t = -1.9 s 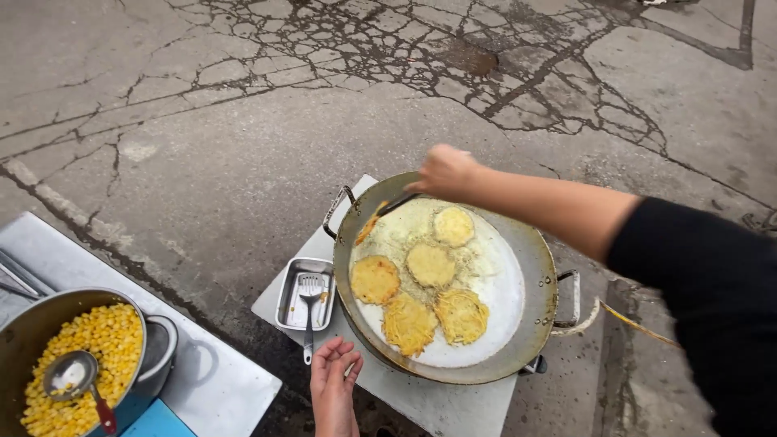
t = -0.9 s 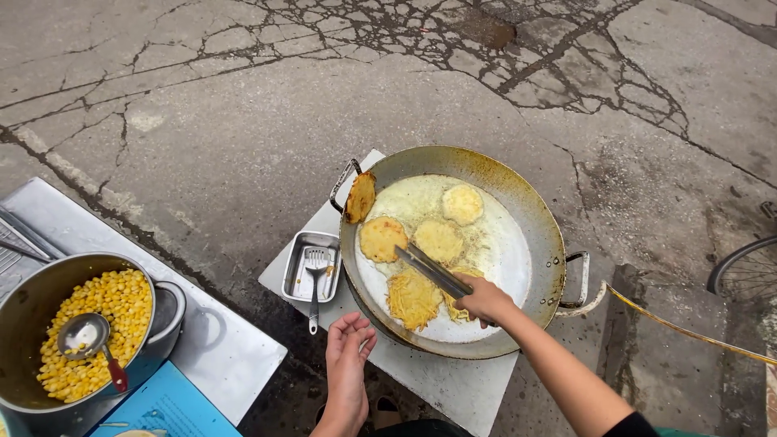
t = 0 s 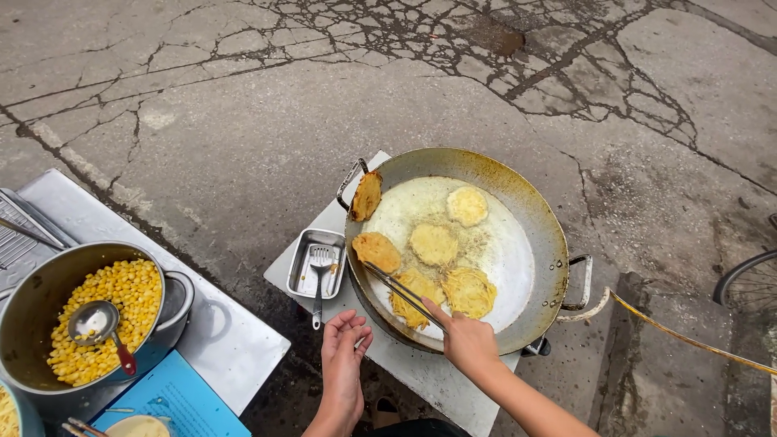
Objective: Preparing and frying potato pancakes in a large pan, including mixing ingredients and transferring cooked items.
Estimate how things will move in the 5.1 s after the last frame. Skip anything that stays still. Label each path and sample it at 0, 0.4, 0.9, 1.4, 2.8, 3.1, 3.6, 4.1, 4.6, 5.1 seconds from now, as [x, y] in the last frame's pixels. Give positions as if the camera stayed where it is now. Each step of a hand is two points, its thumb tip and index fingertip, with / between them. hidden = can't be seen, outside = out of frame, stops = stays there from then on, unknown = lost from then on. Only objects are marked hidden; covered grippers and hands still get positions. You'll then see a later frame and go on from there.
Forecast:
metal tongs: [404, 293] [441, 277] [476, 266] [507, 282] [518, 294] [467, 250] [493, 274] [503, 275] [489, 267] [277, 303]
round pale yellow pancake: [433, 244] [433, 244] [446, 236] [448, 235] [448, 235] [448, 235] [466, 258] [489, 251] [439, 248] [439, 248]
shredded potato pancake: [469, 291] [469, 291] [469, 291] [469, 291] [479, 273] [478, 304] stops
left hand: [355, 327]/[356, 314] [363, 324]/[363, 311] [378, 323]/[379, 309] [380, 328]/[381, 314] [376, 336]/[375, 322] [372, 344]/[370, 331] [345, 367]/[348, 356] outside outside outside
right hand: [455, 332]/[425, 299] [472, 319]/[459, 279] [524, 306]/[494, 271] [545, 321]/[525, 282] [559, 325]/[541, 292] [496, 279]/[480, 249] [535, 303]/[514, 273] [532, 303]/[531, 273] [513, 293]/[513, 262] [344, 338]/[323, 284]

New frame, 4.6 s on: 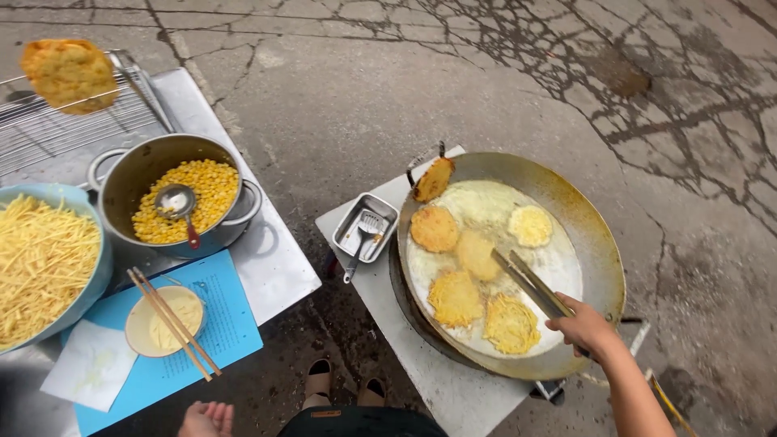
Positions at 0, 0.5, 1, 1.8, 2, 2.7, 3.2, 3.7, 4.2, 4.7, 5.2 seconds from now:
metal tongs: [534, 286] [333, 230] outside hidden hidden hidden hidden hidden hidden hidden hidden
small patterned bowl: [165, 320] [165, 320] [163, 318] [389, 201] [454, 171] [489, 170] [493, 176] [499, 172] [499, 175] [505, 159] [505, 157]
wooden chopsticks: [174, 324] [174, 324] [157, 323] [460, 211] [497, 184] [519, 198] [523, 209] [523, 215] [517, 207] [513, 202] [512, 222]
left hand: [201, 406]/[202, 404] [161, 346]/[166, 340] [158, 341]/[165, 338] [361, 211]/[357, 209] [431, 175]/[419, 175] [485, 195]/[478, 160] [481, 201]/[483, 167] [481, 197]/[491, 164] [479, 198]/[490, 166] [485, 184]/[492, 151] [490, 184]/[491, 149]
right hand: [549, 321]/[560, 293] [377, 287]/[375, 233] [114, 284]/[119, 281] [433, 209]/[422, 203] [488, 178]/[479, 175] [512, 189]/[507, 186] [526, 205]/[518, 202] [523, 210]/[517, 207] [513, 199]/[507, 196] [512, 197]/[506, 194] [509, 218]/[504, 215]

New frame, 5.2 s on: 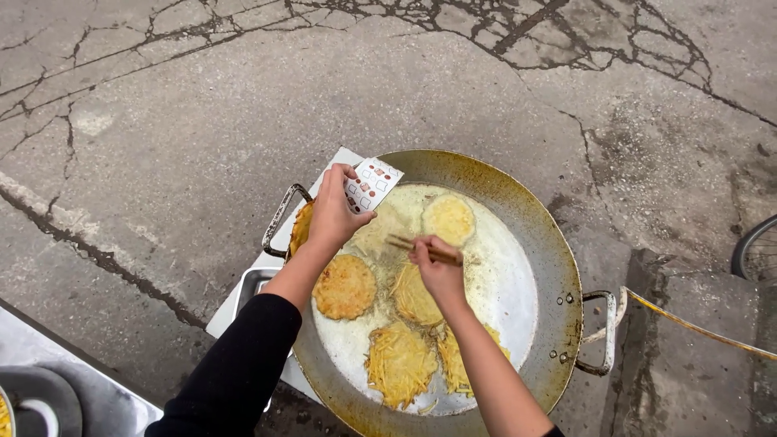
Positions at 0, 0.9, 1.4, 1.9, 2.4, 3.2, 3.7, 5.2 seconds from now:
wooden chopsticks: [424, 249] [433, 246] [411, 239] [395, 242] [406, 247] [442, 242] [432, 265] outside
left hand: [374, 219]/[353, 178] [373, 217]/[348, 182] [371, 215]/[343, 181] [366, 217]/[339, 183] [359, 215]/[334, 183] [365, 220]/[344, 187] [367, 225]/[341, 195] unknown
right hand: [418, 247]/[411, 244] [427, 244]/[419, 241] [404, 235]/[397, 231] [388, 237]/[382, 235] [394, 239]/[384, 236] [435, 237]/[429, 233] [428, 259]/[420, 256] outside

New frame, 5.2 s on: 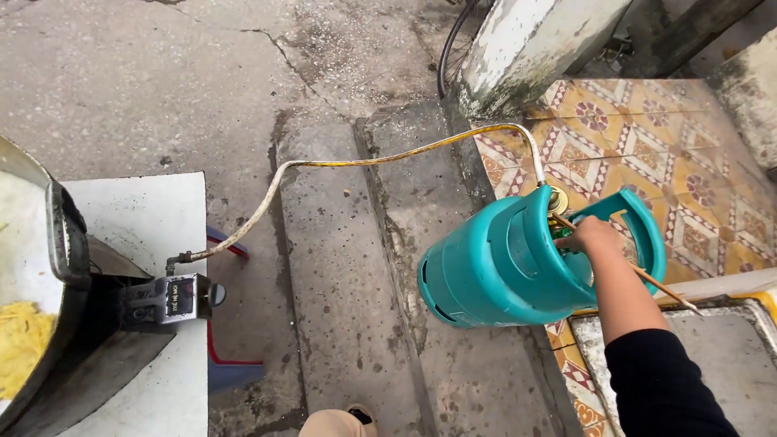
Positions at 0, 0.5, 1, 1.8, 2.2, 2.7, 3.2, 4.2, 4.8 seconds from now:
wooden chopsticks: [631, 267] [630, 271] [449, 309] outside outside outside outside outside outside

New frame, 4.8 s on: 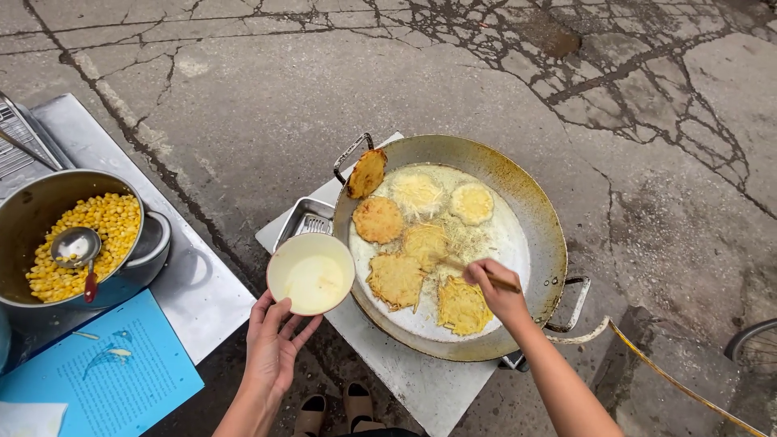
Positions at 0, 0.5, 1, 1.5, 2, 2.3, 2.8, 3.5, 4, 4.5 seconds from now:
small patterned bowl: [311, 273] [312, 273] [284, 278] [265, 283] [274, 280] [265, 280] [260, 280] [263, 280] [292, 279] [269, 281]
wooden chopsticks: [480, 274] [507, 277] [430, 233] [425, 222] [446, 240] [443, 229] [397, 182] [420, 225] [429, 210] [377, 145]
round orange-golden pancake: [378, 220] [378, 220] [378, 220] [378, 220] [378, 220] [366, 216] [344, 198] [374, 223] stops
left hand: [290, 302]/[280, 291] [290, 301]/[279, 289] [264, 310]/[253, 298] [244, 315]/[234, 304] [253, 312]/[243, 302] [245, 313]/[235, 303] [240, 315]/[229, 305] [245, 315]/[235, 305] [272, 311]/[262, 302] [251, 314]/[240, 307]
right hand: [468, 272]/[462, 275] [507, 272]/[508, 271] [438, 224]/[431, 228] [420, 213]/[417, 215] [443, 228]/[435, 235] [449, 215]/[438, 221] [387, 180]/[386, 185] [400, 228]/[412, 231] [426, 198]/[421, 207] [367, 149]/[370, 153]

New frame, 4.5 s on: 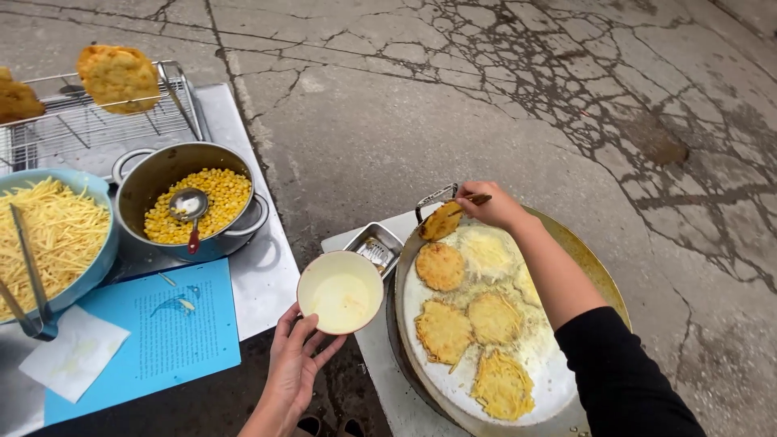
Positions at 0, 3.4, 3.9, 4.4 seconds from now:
small patterned bowl: [340, 291] hidden hidden [196, 236]
wooden chopsticks: [469, 200] outside outside outside
dark golden pancake: [441, 220] outside outside outside
right hand: [458, 200]/[460, 205] outside outside outside

